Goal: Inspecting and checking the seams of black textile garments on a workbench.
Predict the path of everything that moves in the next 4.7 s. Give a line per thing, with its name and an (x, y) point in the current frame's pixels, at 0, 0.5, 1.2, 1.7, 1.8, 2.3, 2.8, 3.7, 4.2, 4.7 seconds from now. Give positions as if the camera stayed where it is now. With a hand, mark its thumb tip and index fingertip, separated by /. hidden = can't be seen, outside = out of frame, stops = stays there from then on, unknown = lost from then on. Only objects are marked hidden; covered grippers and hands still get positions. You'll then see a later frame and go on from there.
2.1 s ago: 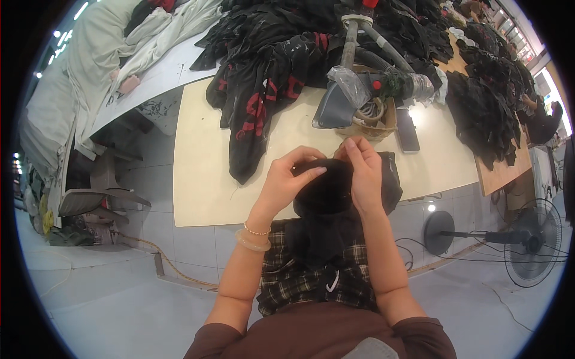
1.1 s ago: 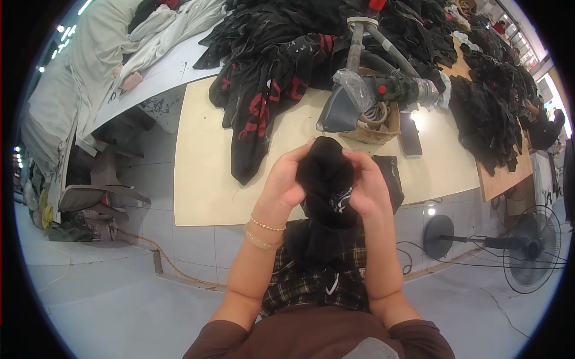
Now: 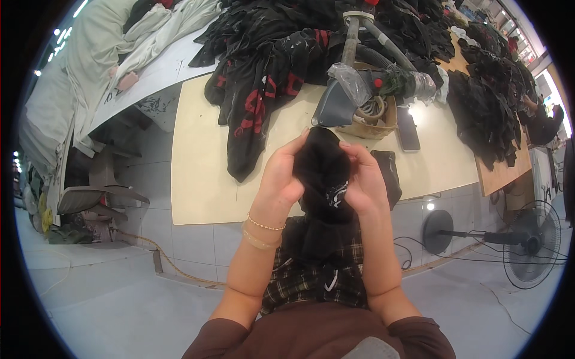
black garment with red and white print: (327, 196) (326, 196) (327, 209) (326, 208) (326, 207) (324, 198) stops
left hand: (302, 131)/(319, 132) (305, 132)/(322, 134) (313, 172)/(313, 161) (322, 169)/(318, 163) (318, 169)/(314, 163) (310, 142)/(306, 134) (312, 137)/(309, 131) (315, 138)/(313, 134) (315, 136)/(314, 135) (317, 142)/(313, 139)
right hand: (346, 145)/(337, 143) (348, 146)/(336, 142) (326, 172)/(329, 157) (340, 145)/(342, 146) (347, 140)/(349, 142) (326, 147)/(329, 144) (330, 139)/(333, 141) (340, 145)/(341, 147) (348, 144)/(348, 146) unknown

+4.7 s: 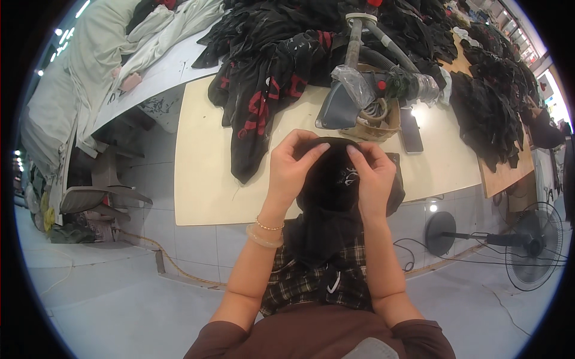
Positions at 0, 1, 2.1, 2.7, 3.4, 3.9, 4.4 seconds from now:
black garment with red and white print: (331, 199) (329, 196) (329, 209) (332, 203) (338, 195) (334, 210) (335, 210)
left hand: (322, 143)/(318, 140) (317, 140)/(307, 142) (305, 173)/(302, 151) (296, 188)/(290, 198) (341, 219)/(330, 214) (322, 183)/(324, 172) (329, 181)/(328, 172)

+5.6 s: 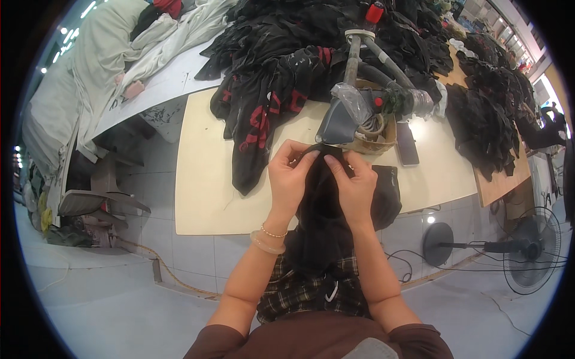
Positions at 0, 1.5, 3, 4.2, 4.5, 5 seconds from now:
black garment with red and white print: (327, 208) (342, 215) (320, 218) (327, 211) (327, 208) (330, 219)
left hand: (314, 152)/(312, 151) (300, 213)/(294, 201) (238, 207)/(241, 218) (314, 227)/(307, 226) (337, 238)/(328, 237) (302, 191)/(298, 193)
right hand: (328, 158)/(339, 165) (410, 188)/(400, 188) (403, 169)/(403, 166) (351, 183)/(356, 177) (313, 203)/(315, 198) (361, 186)/(361, 188)

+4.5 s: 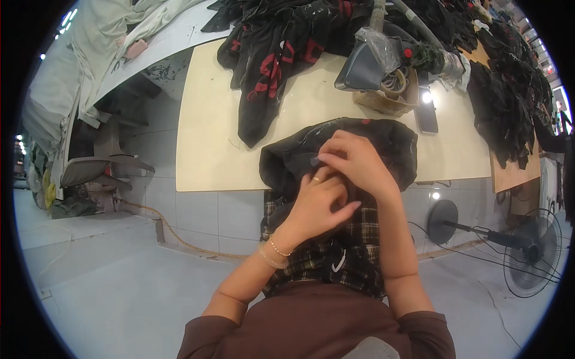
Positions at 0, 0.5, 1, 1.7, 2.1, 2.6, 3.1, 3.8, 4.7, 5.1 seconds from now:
black garment with red and white print: (340, 166) (343, 178) (341, 173) (337, 171) (334, 173) (335, 174) (334, 173) (338, 171) stops
left hand: (348, 201)/(338, 199) (313, 144)/(309, 147) (316, 119)/(310, 125) (330, 121)/(327, 112) (325, 109)/(327, 110) (319, 111)/(321, 109) (298, 98)/(300, 93) (334, 114)/(332, 110) (336, 102)/(329, 98) (337, 100)/(329, 99)
right hand: (325, 159)/(327, 154) (379, 145)/(379, 147) (362, 137)/(351, 131) (364, 115)/(347, 111) (361, 120)/(344, 116) (358, 124)/(343, 120) (360, 128)/(347, 123) (343, 117)/(342, 115) (348, 106)/(344, 105) (350, 107)/(346, 105)

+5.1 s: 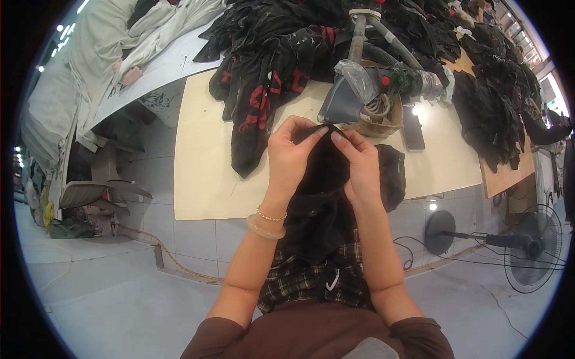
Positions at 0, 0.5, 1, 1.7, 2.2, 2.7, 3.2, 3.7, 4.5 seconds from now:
left hand: (324, 130)/(316, 129) (321, 130)/(313, 132) (315, 133)/(307, 136) (320, 130)/(311, 130) (328, 166)/(316, 147) (323, 155)/(314, 148) (310, 159)/(311, 149) (316, 164)/(314, 158) (323, 167)/(321, 157)
right hand: (336, 135)/(332, 134) (334, 136)/(332, 136) (332, 133)/(324, 130) (335, 137)/(328, 133) (346, 158)/(351, 146) (345, 159)/(355, 153) (353, 166)/(353, 158) (354, 170)/(337, 152) (347, 161)/(343, 154)

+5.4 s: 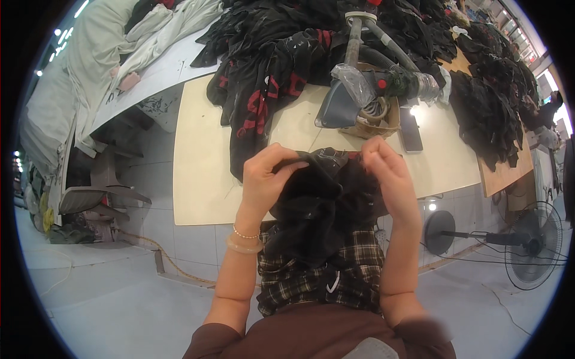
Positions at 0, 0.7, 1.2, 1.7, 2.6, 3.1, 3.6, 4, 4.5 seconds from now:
black garment with red and white print: (323, 203) (324, 197) (324, 195) (327, 197) (326, 197) (347, 198) (337, 204) (319, 191) (330, 193)
left hand: (302, 164)/(297, 159) (309, 146)/(306, 138) (311, 138)/(308, 133) (314, 140)/(311, 134) (313, 137)/(310, 133) (293, 193)/(283, 175) (255, 218)/(256, 219) (242, 182)/(243, 189) (323, 221)/(322, 212)
right hand: (364, 160)/(365, 165) (334, 150)/(342, 145) (331, 142)/(338, 149) (332, 144)/(339, 148) (332, 142)/(339, 150) (425, 155)/(421, 152) (399, 179)/(400, 183) (387, 163)/(391, 159) (322, 179)/(323, 176)

